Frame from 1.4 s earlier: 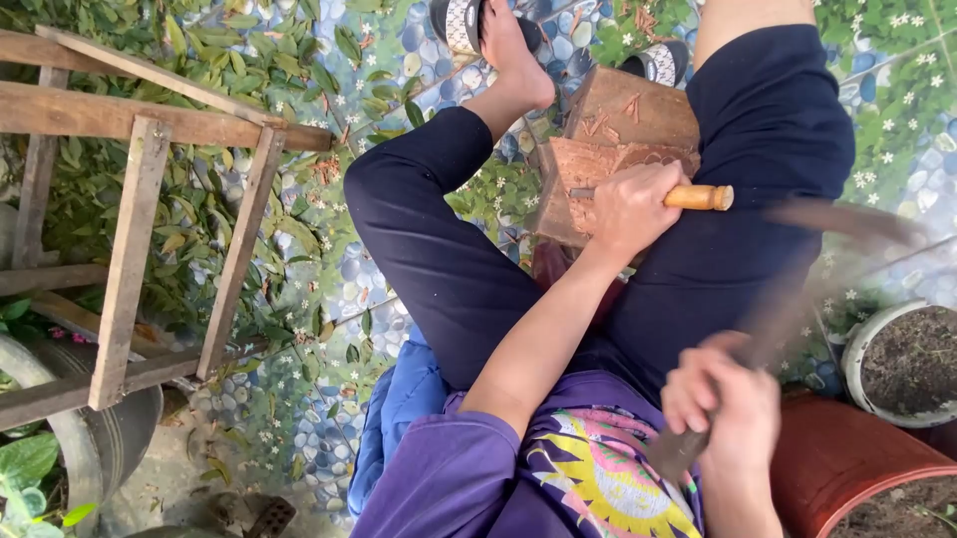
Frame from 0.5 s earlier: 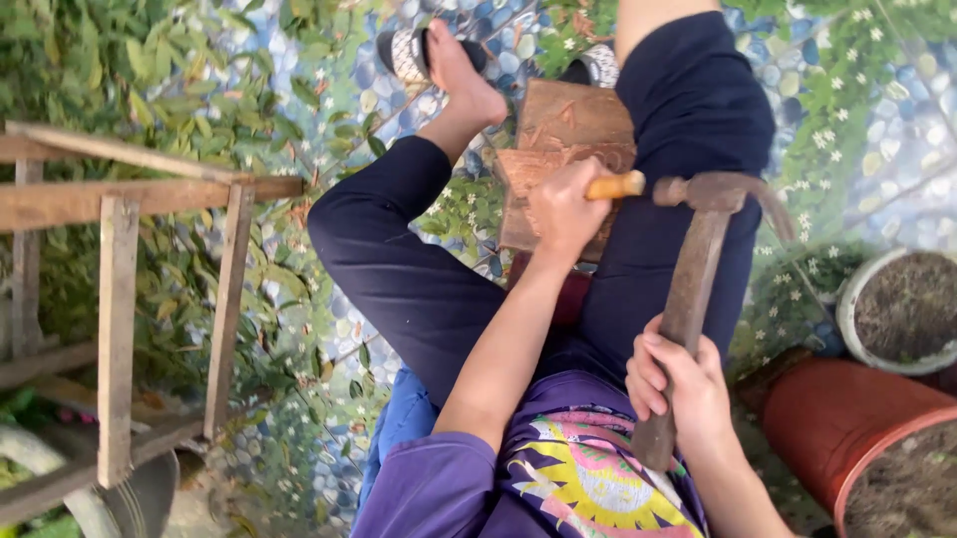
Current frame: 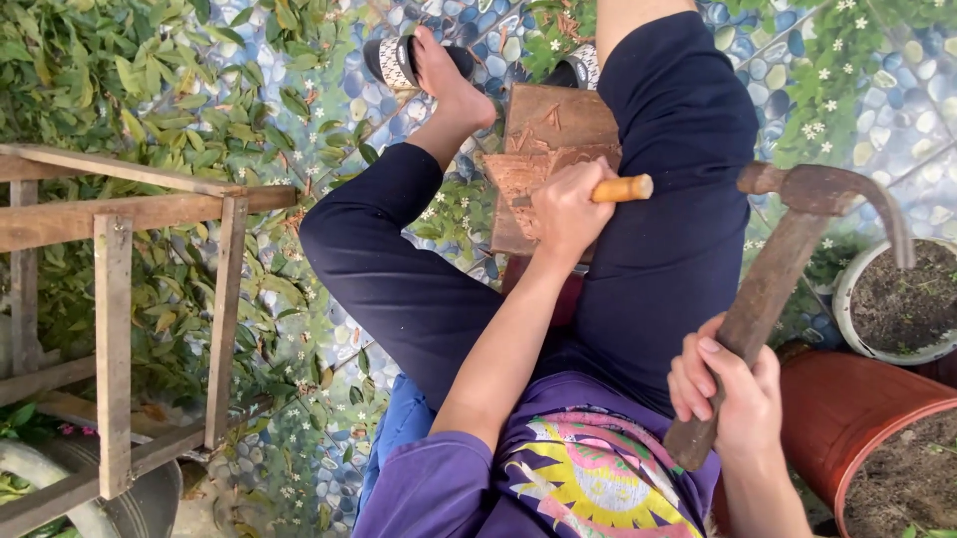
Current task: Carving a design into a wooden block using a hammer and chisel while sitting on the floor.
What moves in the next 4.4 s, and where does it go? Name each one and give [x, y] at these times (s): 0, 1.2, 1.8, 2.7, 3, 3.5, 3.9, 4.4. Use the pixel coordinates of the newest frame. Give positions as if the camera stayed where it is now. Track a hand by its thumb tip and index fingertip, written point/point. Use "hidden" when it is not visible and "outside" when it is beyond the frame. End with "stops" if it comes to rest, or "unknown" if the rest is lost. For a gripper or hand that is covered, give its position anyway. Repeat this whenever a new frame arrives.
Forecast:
claw hammer with dark wooden handle: [767, 287] [714, 267] [797, 320] [701, 257] [779, 257] [738, 241] [761, 250] [773, 242]
left hand: [601, 160]/[601, 194] [601, 166]/[611, 177] [595, 164]/[604, 180] [582, 168]/[589, 183] [597, 163]/[608, 180] [596, 161]/[603, 178] [592, 159]/[599, 177] [593, 154]/[606, 173]
right hand: [703, 344]/[701, 351] [666, 327]/[673, 340] [714, 349]/[718, 362] [657, 323]/[659, 333] [718, 331]/[713, 345] [689, 328]/[676, 320] [703, 319]/[700, 330] [697, 327]/[695, 336]

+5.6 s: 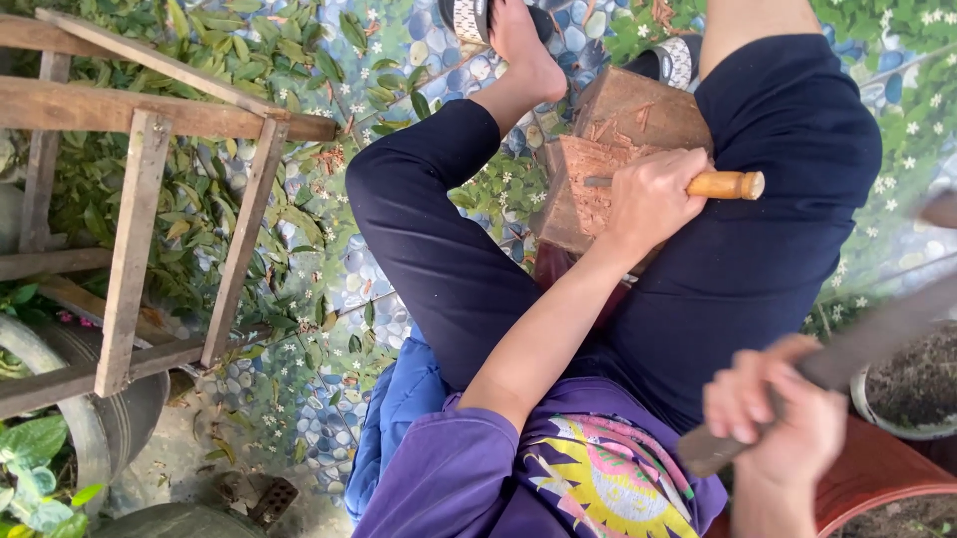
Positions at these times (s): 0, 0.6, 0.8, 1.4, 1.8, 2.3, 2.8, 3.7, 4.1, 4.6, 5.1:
claw hammer with dark wooden handle: [882, 332] [890, 314] [858, 363] [896, 359] [858, 314] [820, 318] [833, 311] [911, 403] [899, 335] [798, 305] [888, 361]
chisel with orange wooden handle: [679, 184] [677, 179] [675, 180] [671, 181] [671, 183] [671, 184] [663, 186] stops
left hand: [688, 173]/[693, 182] [690, 169]/[688, 181] [685, 170]/[684, 182] [684, 169]/[681, 186] [682, 167]/[677, 188] [676, 177]/[681, 186] [674, 173]/[678, 187] [678, 168]/[675, 186] stops
right hand: [778, 376]/[779, 384] [795, 372]/[786, 366] [765, 364]/[796, 368] [808, 395]/[800, 388] [752, 360]/[751, 363] [736, 356]/[741, 371] [751, 376]/[748, 362] [814, 409]/[816, 416] [768, 377]/[768, 372] [725, 357]/[730, 364] [848, 390]/[828, 355]

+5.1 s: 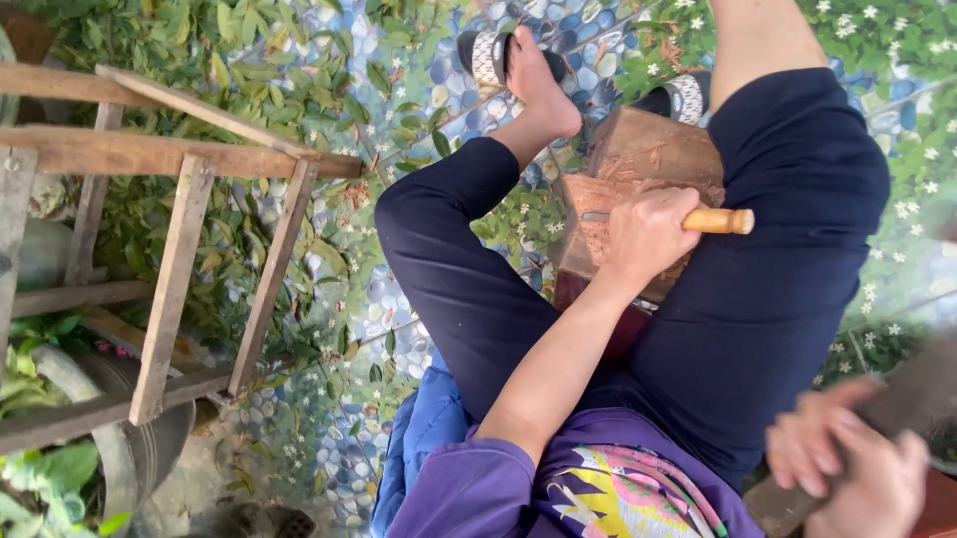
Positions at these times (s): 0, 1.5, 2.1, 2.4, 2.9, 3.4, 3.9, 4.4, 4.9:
claw hammer with dark wooden handle: [912, 396] [853, 269] [846, 247] [850, 240] [846, 253] [848, 258] [849, 262] [825, 293] [846, 306]
chisel with orange wooden handle: [674, 220] [531, 160] [552, 158] [533, 158] [505, 154] [521, 138] [541, 144] [680, 211] [739, 226]
left hand: [685, 204]/[684, 223] [555, 123]/[543, 156] [580, 127]/[559, 165] [550, 126]/[543, 170] [523, 110]/[505, 162] [547, 114]/[554, 114] [546, 121]/[572, 132] [728, 215]/[716, 201] [791, 238]/[801, 216]
right hand: [873, 425]/[850, 389] [814, 278]/[813, 290] [801, 261]/[799, 268] [798, 259]/[796, 265] [807, 266]/[806, 277] [812, 270]/[809, 269] [816, 274]/[814, 269] [829, 267]/[818, 276] [872, 266]/[852, 273]

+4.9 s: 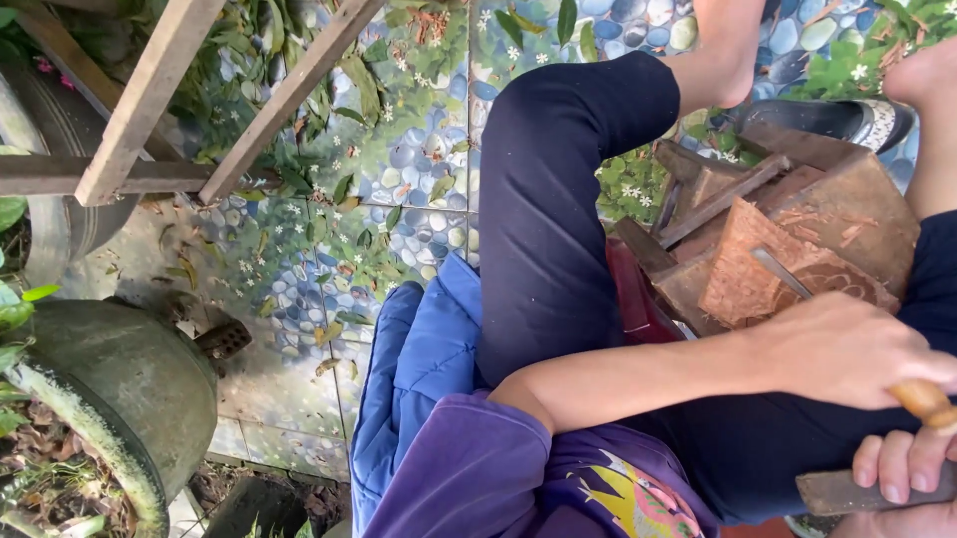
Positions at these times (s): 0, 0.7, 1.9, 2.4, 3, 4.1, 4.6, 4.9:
claw hammer with dark wooden handle: [915, 484] outside outside outside outside outside outside outside
chisel with orange wooden handle: [867, 348] [867, 315] [896, 337] [880, 320] [861, 311] [842, 303] [853, 332] [855, 321]
left hand: [918, 398]/[945, 383] [910, 345]/[917, 337] outside/[917, 346] outside/[918, 335] [895, 306]/[891, 325] [893, 300]/[877, 319] [891, 335]/[881, 349] [890, 328]/[895, 343]
right hand: outside/[949, 463] [942, 512]/[918, 516] outside outside/[840, 532] outside outside outside outside

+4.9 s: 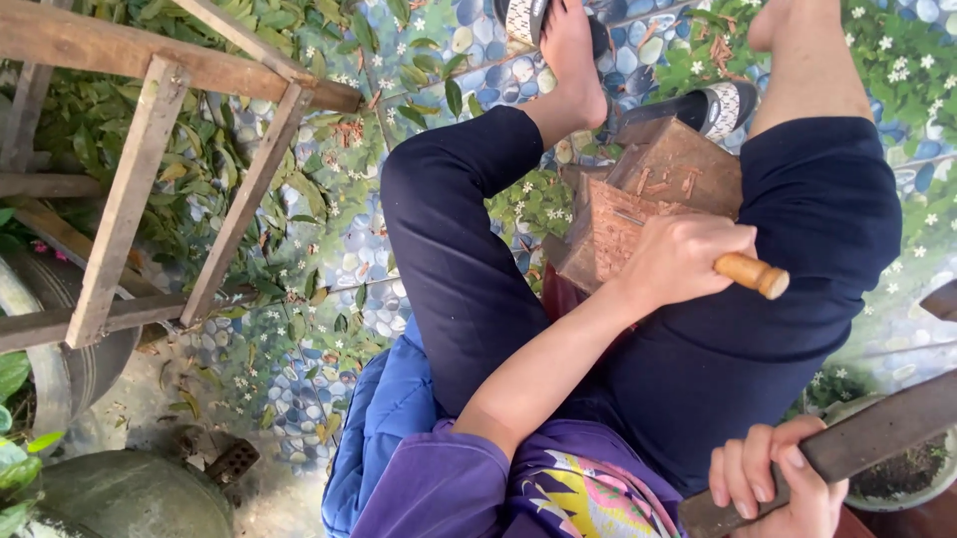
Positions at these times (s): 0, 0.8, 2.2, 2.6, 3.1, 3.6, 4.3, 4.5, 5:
claw hammer with dark wooden handle: [879, 433] [791, 402] [914, 300] [882, 286] [815, 296] [848, 292] [905, 334] [905, 325] [900, 320]
chisel with orange wooden handle: [704, 254] [702, 250] [510, 146] [707, 195] [849, 163] [888, 140] [709, 260] [710, 250] [717, 228]
left hand: [733, 251]/[736, 261] [718, 252]/[721, 253] [554, 109]/[545, 149] [793, 194]/[785, 183] [949, 224]/[888, 192] outside/[923, 163] [785, 306]/[722, 267] [771, 277]/[731, 248] [791, 275]/[734, 236]
right hand: [785, 455]/[779, 476] [705, 436]/[704, 446] [842, 321]/[815, 339] [806, 331]/[798, 345] [845, 350]/[766, 373] [835, 357]/[780, 359] [839, 356]/[822, 375] [838, 350]/[821, 369] [836, 347]/[818, 363]

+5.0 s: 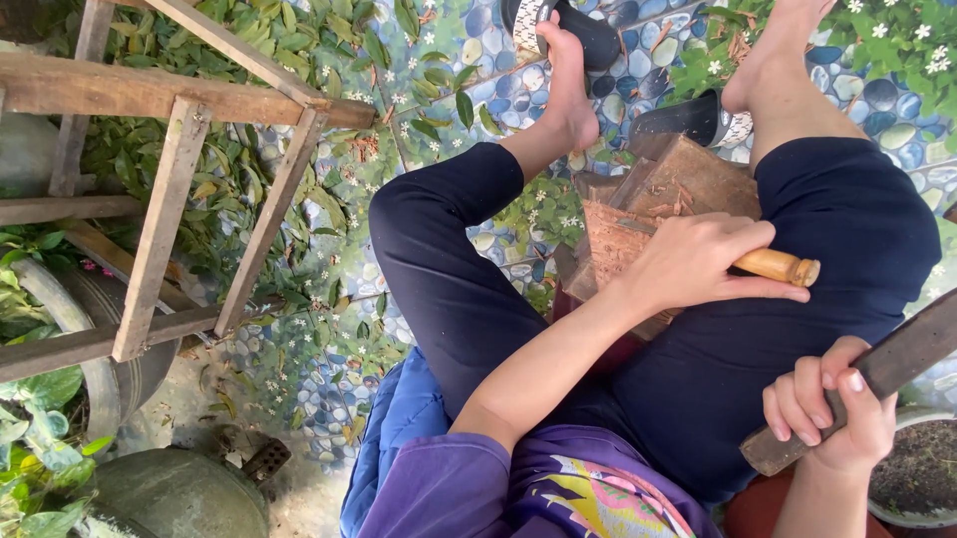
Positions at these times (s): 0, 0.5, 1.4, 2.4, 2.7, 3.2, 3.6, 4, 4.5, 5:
claw hammer with dark wooden handle: [915, 348] [914, 349] outside [845, 377] [844, 386] [904, 437] outside [825, 431] [813, 405] outside
chisel with orange wooden handle: [721, 251] [721, 257] [729, 253] [711, 257] [709, 257] [709, 264] [704, 262] [699, 259] stops
left hand: [796, 301]/[739, 259] [800, 295]/[737, 263] [761, 254]/[761, 243] [731, 248]/[722, 253] [730, 245]/[724, 254] [735, 259]/[722, 268] [731, 252]/[713, 267] [732, 246]/[723, 259] [723, 247]/[708, 260] [718, 244]/[702, 262]
right hand: [847, 374]/[828, 390] [848, 375]/[831, 391] [923, 537]/outside [773, 431]/[770, 432] [775, 446]/[766, 441] [784, 461]/[782, 468] [810, 497]/outside [738, 464]/[739, 477] [719, 438]/[723, 448] [792, 497]/[804, 531]

